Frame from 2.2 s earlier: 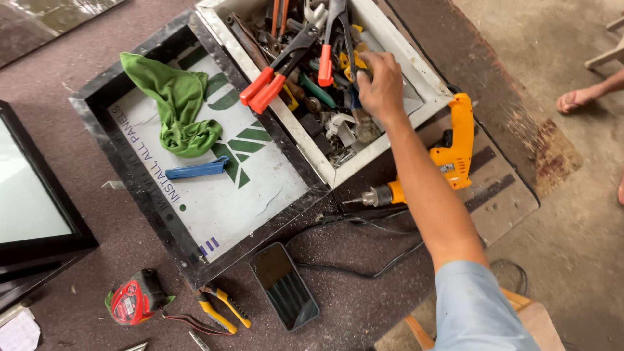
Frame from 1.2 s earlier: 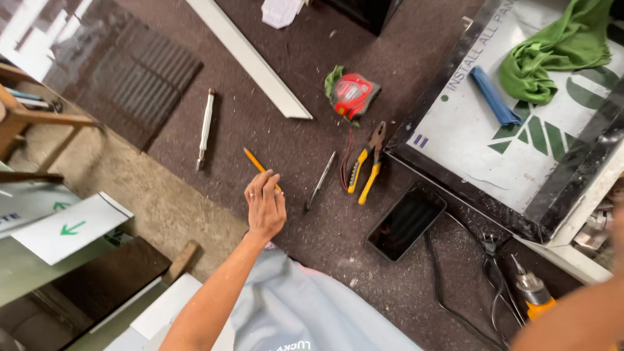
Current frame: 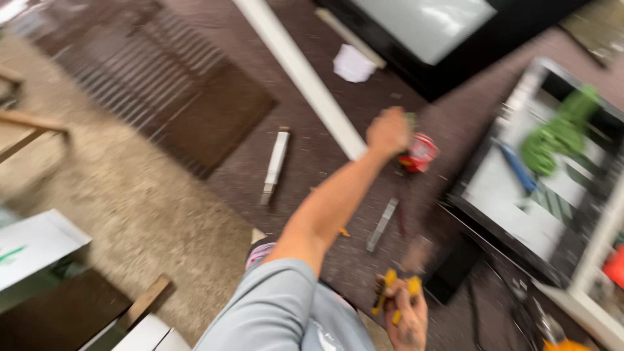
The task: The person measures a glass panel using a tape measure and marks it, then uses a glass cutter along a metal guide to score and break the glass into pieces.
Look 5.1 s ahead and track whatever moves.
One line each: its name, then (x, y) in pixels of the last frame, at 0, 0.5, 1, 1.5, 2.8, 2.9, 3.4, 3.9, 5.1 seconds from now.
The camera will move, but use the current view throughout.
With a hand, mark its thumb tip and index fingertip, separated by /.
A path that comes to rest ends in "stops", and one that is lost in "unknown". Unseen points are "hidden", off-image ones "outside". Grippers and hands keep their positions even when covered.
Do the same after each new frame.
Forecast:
yellow-handled pliers: (405, 278) (332, 223) (253, 229) (207, 244) (131, 244) (131, 231) (124, 212) (123, 226) outside
small green rag: (409, 121) (221, 226) (136, 176) (77, 196) (26, 194) (24, 184) (27, 160) (16, 165) outside
tinted glass panel: (161, 88) (161, 88) (90, 90) (57, 94) (43, 81) (38, 71) (14, 67) outside outside
left hand: (407, 125)/(399, 119) (201, 218)/(203, 202) (121, 148)/(127, 157) (78, 171)/(85, 177) (35, 175)/(46, 175) (34, 158)/(47, 158) (36, 136)/(49, 136) (13, 138)/(34, 149) outside
right hand: (405, 287)/(397, 282) (324, 240)/(321, 235) (242, 251)/(244, 247) (192, 263)/(197, 255) (121, 227)/(130, 243) (118, 216)/(127, 233) (113, 194)/(127, 204) (113, 218)/(124, 218) outside

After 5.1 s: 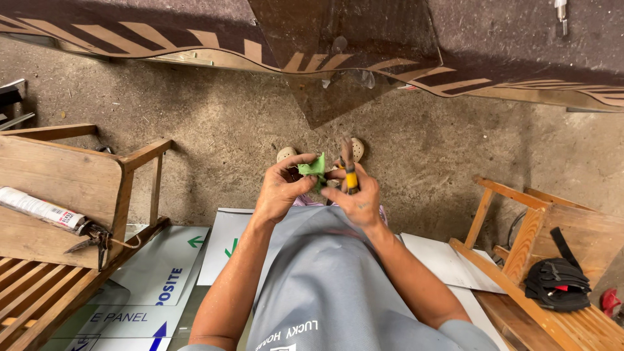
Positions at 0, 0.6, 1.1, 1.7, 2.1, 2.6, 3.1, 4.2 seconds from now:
yellow-handled pliers: (349, 171) (352, 146) (361, 135) (340, 167) (339, 157) (343, 156) (338, 155) (336, 152)
small green rag: (313, 169) (313, 175) (315, 142) (315, 128) (316, 117) (319, 124) (314, 125) (312, 124)
left hand: (311, 179)/(312, 160) (306, 167)/(306, 164) (308, 143)/(297, 140) (313, 133)/(303, 130) (313, 135)/(305, 131) (299, 114)/(288, 105) (292, 42)/(289, 51) (290, 42)/(285, 51)
right hand: (326, 195)/(334, 177) (331, 178)/(350, 184) (332, 147)/(339, 153) (337, 183)/(342, 187) (333, 173)/(336, 171) (332, 175)/(346, 175) (343, 183)/(336, 155) (345, 183)/(332, 153)

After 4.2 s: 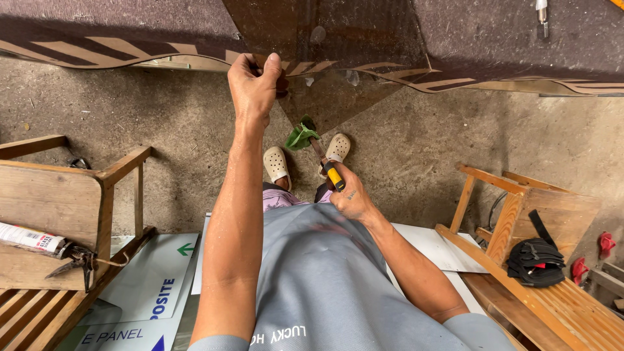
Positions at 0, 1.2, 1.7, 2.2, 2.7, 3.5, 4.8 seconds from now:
yellow-handled pliers: (327, 164) (327, 163) (337, 158) stops
small green rag: (301, 136) (301, 135) (313, 128) stops
right hand: (337, 195)/(322, 165) (335, 197)/(324, 164) (341, 192)/(334, 167) (349, 187)/(336, 164) (350, 186)/(336, 167) stops

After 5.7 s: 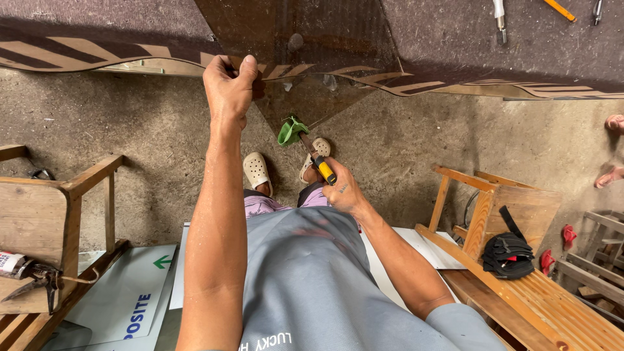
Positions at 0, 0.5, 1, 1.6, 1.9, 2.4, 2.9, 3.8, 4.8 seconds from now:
yellow-handled pliers: (318, 160) (317, 160) (318, 159) (318, 159) (318, 159) (317, 159) (317, 158) (318, 158) (396, 186)
small green rag: (291, 132) (291, 131) (291, 130) (293, 129) (293, 129) (292, 130) (293, 129) (295, 129) (342, 161)
tinted glass panel: (298, 54) (298, 53) (297, 52) (300, 51) (300, 52) (297, 51) (296, 50) (297, 52) outside
left hand: (251, 57)/(247, 65) (250, 57)/(245, 65) (249, 56)/(245, 65) (251, 57)/(246, 64) (249, 57)/(245, 65) (249, 56)/(245, 63) (248, 56)/(244, 64) (250, 58)/(245, 66) (340, 142)/(315, 118)
right hand: (328, 188)/(320, 173) (329, 187)/(320, 173) (329, 188)/(320, 172) (330, 187)/(321, 173) (329, 187)/(320, 172) (329, 185)/(319, 169) (328, 185)/(319, 170) (331, 185)/(321, 170) (401, 207)/(391, 186)

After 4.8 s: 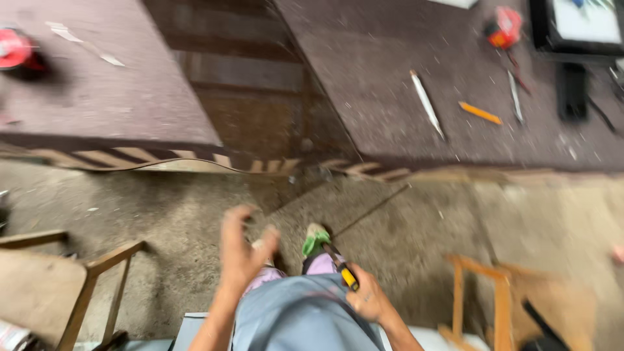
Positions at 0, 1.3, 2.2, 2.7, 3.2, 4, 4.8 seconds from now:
yellow-handled pliers: (340, 266) (99, 53) (342, 111) (520, 135) (554, 76) stops
small green rag: (315, 239) (151, 101) (321, 90) (427, 84) (486, 53) stops
narrow glass strip: (369, 213) (74, 8) (105, 2) stops
red tape measure with belt clip: (14, 51) (14, 51) (14, 51) (14, 51) (14, 51) (14, 51) (167, 118)
left hand: (268, 222)/(245, 202) (103, 88)/(98, 87) (54, 27)/(44, 26) (420, 62)/(418, 57) (390, 202)/(383, 195) (75, 78)/(8, 56) (141, 108)/(121, 100)
right hand: (348, 288)/(341, 266) (164, 90)/(175, 84) (350, 150)/(354, 160) (492, 161)/(494, 169) (502, 118)/(505, 112) (435, 122)/(440, 120) (352, 109)/(341, 102)

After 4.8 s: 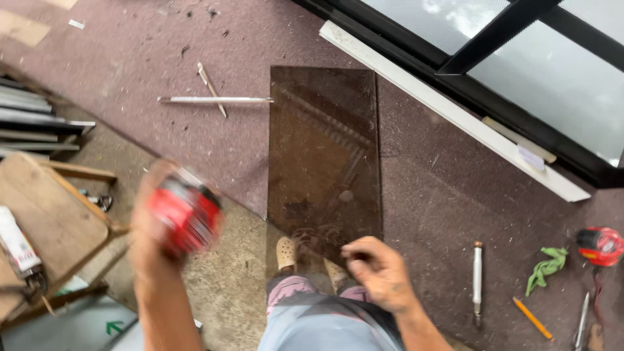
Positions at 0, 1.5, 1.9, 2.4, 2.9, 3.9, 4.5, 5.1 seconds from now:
red tape measure with belt clip: (185, 212) (341, 326) (341, 321) (338, 327) (317, 318) (297, 316) (284, 319) (266, 313)
left hand: (162, 213)/(169, 170) (354, 322)/(326, 311) (354, 319)/(326, 306) (348, 322)/(323, 311) (329, 314)/(305, 305) (308, 312)/(287, 304) (281, 311)/(276, 294) (271, 311)/(268, 286)

